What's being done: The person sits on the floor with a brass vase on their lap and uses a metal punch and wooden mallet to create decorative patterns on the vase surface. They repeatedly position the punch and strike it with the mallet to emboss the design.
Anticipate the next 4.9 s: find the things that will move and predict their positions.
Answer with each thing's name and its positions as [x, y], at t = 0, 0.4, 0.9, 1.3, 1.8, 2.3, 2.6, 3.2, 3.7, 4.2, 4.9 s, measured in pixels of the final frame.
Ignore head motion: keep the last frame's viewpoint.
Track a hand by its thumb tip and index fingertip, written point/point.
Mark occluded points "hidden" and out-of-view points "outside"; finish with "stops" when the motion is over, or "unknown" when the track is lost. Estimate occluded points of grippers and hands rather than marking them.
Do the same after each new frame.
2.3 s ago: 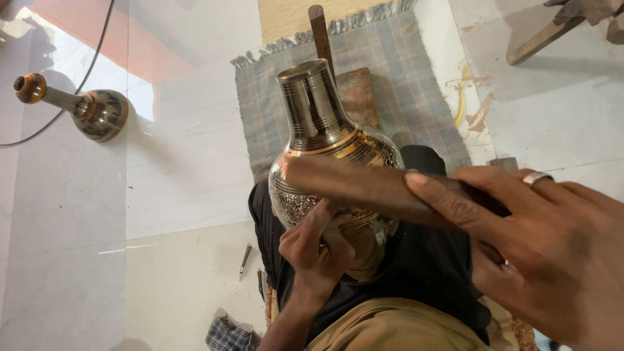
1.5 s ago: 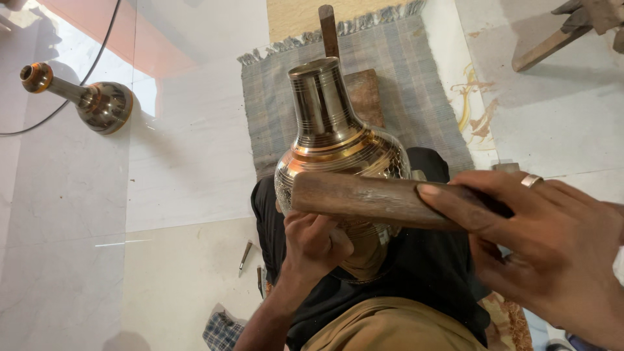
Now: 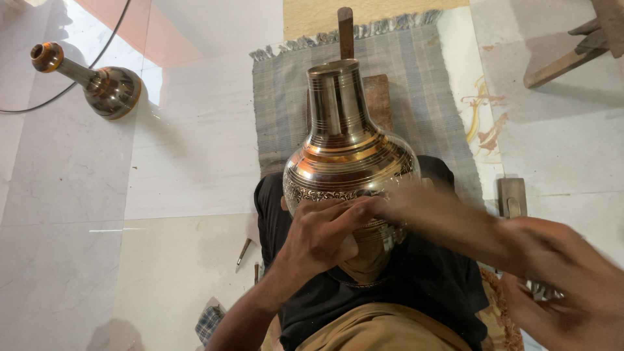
wooden mallet stick: [468, 232] [467, 238] [475, 239] [473, 213] [519, 213] [475, 209] [577, 193] [526, 209] [489, 224] [527, 237] [552, 240]
dark metal punch: hidden [387, 207] [390, 215] [368, 205] [385, 203] [384, 208] [388, 200] [392, 204] [385, 208] [394, 210] [406, 218]
left hand: [355, 231]/[379, 201] [356, 221]/[386, 204] [352, 218]/[386, 199] [343, 217]/[370, 184] [350, 224]/[376, 186] [348, 215]/[382, 191] [349, 219]/[379, 186] [348, 219]/[384, 189] [351, 218]/[384, 192] [351, 220]/[392, 196] [352, 218]/[402, 201]
right hand: [508, 274]/[506, 223] [512, 285]/[527, 234] [500, 286]/[502, 278] [528, 261]/[523, 216] [535, 258]/[533, 194] [490, 256]/[499, 201] [504, 253]/[513, 216] [519, 261]/[519, 205] [525, 270]/[531, 209] [519, 267]/[525, 225] [521, 279]/[531, 244]

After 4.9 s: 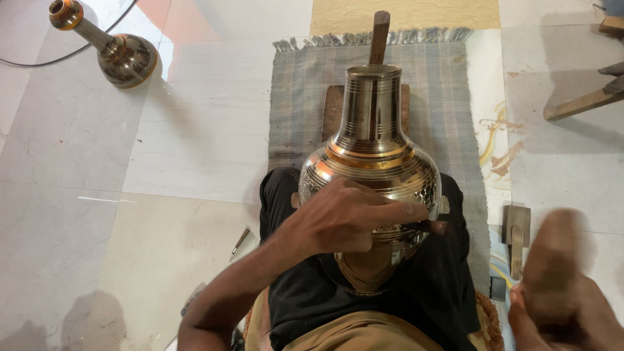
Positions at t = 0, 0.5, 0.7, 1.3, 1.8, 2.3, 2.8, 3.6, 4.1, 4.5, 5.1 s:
wooden mallet stick: [556, 268] [524, 259] [587, 230] [501, 237] [595, 268] [507, 256] [555, 281] [491, 271] [544, 295] [584, 262] [511, 259]
dark metal punch: [425, 226] [424, 211] [423, 205] [413, 203] [422, 213] [416, 217] [423, 220] [419, 223] [431, 230] [427, 200] [422, 208]
left hand: [367, 219]/[426, 209] [377, 217]/[426, 199] [367, 217]/[416, 189] [371, 217]/[416, 187] [370, 221]/[421, 203] [368, 224]/[426, 204] [365, 222]/[426, 203] [365, 213]/[428, 206] [372, 210]/[438, 210] [370, 201]/[429, 186] [367, 208]/[420, 192]
right hand: [520, 302]/[535, 269] [522, 301]/[544, 250] [525, 290]/[557, 238] [530, 291]/[536, 231] [517, 292]/[540, 242] [520, 296]/[543, 254] [518, 309]/[532, 262] [507, 314]/[527, 288] [500, 306]/[521, 279] [517, 297]/[538, 270] [522, 297]/[544, 249]

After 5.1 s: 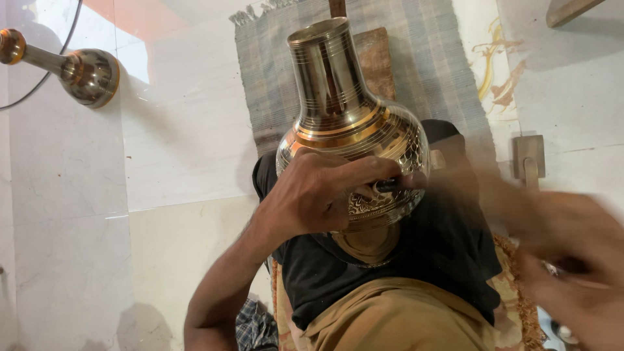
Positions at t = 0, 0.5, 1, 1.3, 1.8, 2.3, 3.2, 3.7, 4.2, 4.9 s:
wooden mallet stick: [507, 213] [492, 229] [591, 206] [548, 175] [558, 199] [583, 197] [527, 216] [587, 192] [596, 215] [580, 186]
dark metal punch: [397, 183] [394, 176] [396, 189] [397, 191] [400, 193] [406, 198] [408, 204] [406, 179] [404, 181] [398, 176]
large engraved brass vase: [351, 144] [345, 149] [340, 161] stops
left hand: [340, 195]/[390, 167] [347, 184]/[389, 159] [355, 197]/[396, 176] [357, 198]/[404, 179] [357, 199]/[406, 179] [348, 192]/[408, 181] [349, 191]/[410, 190] [352, 188]/[403, 169] [348, 193]/[396, 170] [350, 182]/[396, 162]
right hand: [523, 252]/[542, 196] [449, 263]/[451, 250] [518, 214]/[528, 218] [520, 215]/[541, 223] [519, 228]/[531, 229] [511, 234]/[525, 238] [507, 242]/[512, 237] [504, 225]/[517, 215] [520, 213]/[534, 200] [489, 214]/[501, 206]

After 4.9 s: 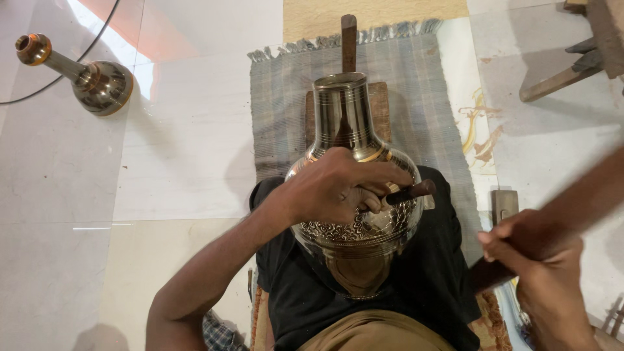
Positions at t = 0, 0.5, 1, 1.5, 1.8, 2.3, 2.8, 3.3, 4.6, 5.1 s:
wooden mallet stick: [558, 219] [519, 219] [551, 221] [497, 231] [567, 255] [510, 247] [561, 224] [569, 224] [460, 248] [494, 250]
dark metal punch: [407, 194] [408, 196] [410, 200] [411, 204] [414, 208] [414, 210] [415, 188] [412, 195] [283, 132] [414, 239]
left hand: [362, 196]/[407, 181] [366, 193]/[407, 182] [361, 193]/[410, 184] [361, 199]/[418, 193] [364, 198]/[420, 195] [364, 195]/[423, 199] [369, 190]/[417, 178] [363, 195]/[411, 182] [302, 159]/[296, 130] [365, 218]/[415, 222]
right hand: [480, 238]/[491, 233] [484, 242]/[495, 247] [487, 251]/[499, 243] [490, 259]/[501, 251] [487, 257]/[497, 255] [483, 262]/[493, 253] [480, 246]/[493, 244] [484, 240]/[494, 224] [428, 277]/[430, 263] [431, 291]/[439, 286]

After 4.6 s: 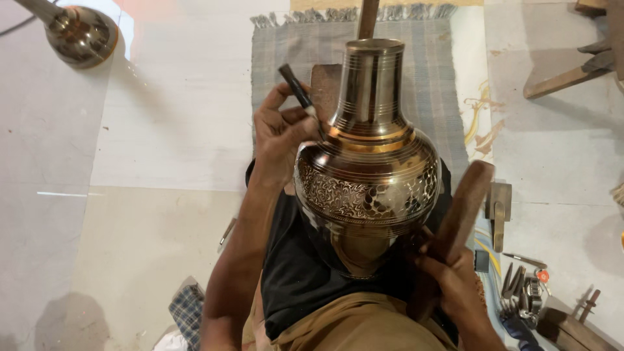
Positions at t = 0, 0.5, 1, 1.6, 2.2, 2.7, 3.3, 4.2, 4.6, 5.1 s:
wooden mallet stick: [453, 234] [490, 237] [546, 301] [532, 333] [509, 232] [491, 223] [537, 237] [550, 234] [493, 216] [554, 227]
dark metal punch: [299, 94] [430, 218] [435, 232] [429, 249] [435, 207] [424, 208] [434, 213] [433, 224] [428, 211] [416, 216]
left hand: [318, 125]/[313, 94] [376, 195]/[433, 201] [406, 206]/[438, 216] [405, 212]/[430, 234] [384, 192]/[436, 193] [389, 201]/[435, 194] [383, 201]/[438, 196] [389, 201]/[437, 209] [378, 195]/[432, 197] [359, 208]/[416, 200]
right hand: [419, 260]/[423, 248] [424, 274]/[432, 269] [460, 271]/[467, 273] [447, 261]/[455, 264] [440, 266]/[451, 263] [480, 255]/[505, 246] [473, 255]/[497, 258] [470, 258]/[486, 250] [461, 264]/[472, 253] [469, 260]/[482, 253]

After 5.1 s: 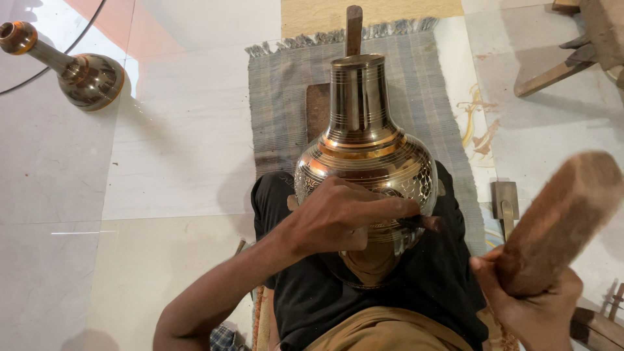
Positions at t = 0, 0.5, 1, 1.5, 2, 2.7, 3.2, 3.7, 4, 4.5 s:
wooden mallet stick: [558, 226] [481, 249] [475, 229] [559, 209] [453, 219] [510, 224] [445, 218] [452, 218] [455, 215] [470, 198]
dark metal punch: [419, 222] [426, 239] [419, 219] [412, 217] [412, 219] [412, 223] [390, 213] [394, 211] [397, 209] [401, 207]
left hand: [364, 219]/[418, 206] [375, 219]/[431, 221] [367, 220]/[412, 201] [365, 236]/[409, 199] [362, 237]/[412, 205] [362, 235]/[408, 209] [363, 218]/[399, 199] [358, 224]/[390, 205] [362, 226]/[397, 199] [364, 209]/[395, 187]
right hand: [479, 266]/[490, 258] [469, 275]/[480, 273] [451, 274]/[464, 259] [496, 256]/[505, 236] [481, 266]/[485, 233] [476, 260]/[486, 243] [471, 272]/[476, 249] [470, 249]/[478, 233] [473, 252]/[484, 233] [460, 254]/[470, 238]

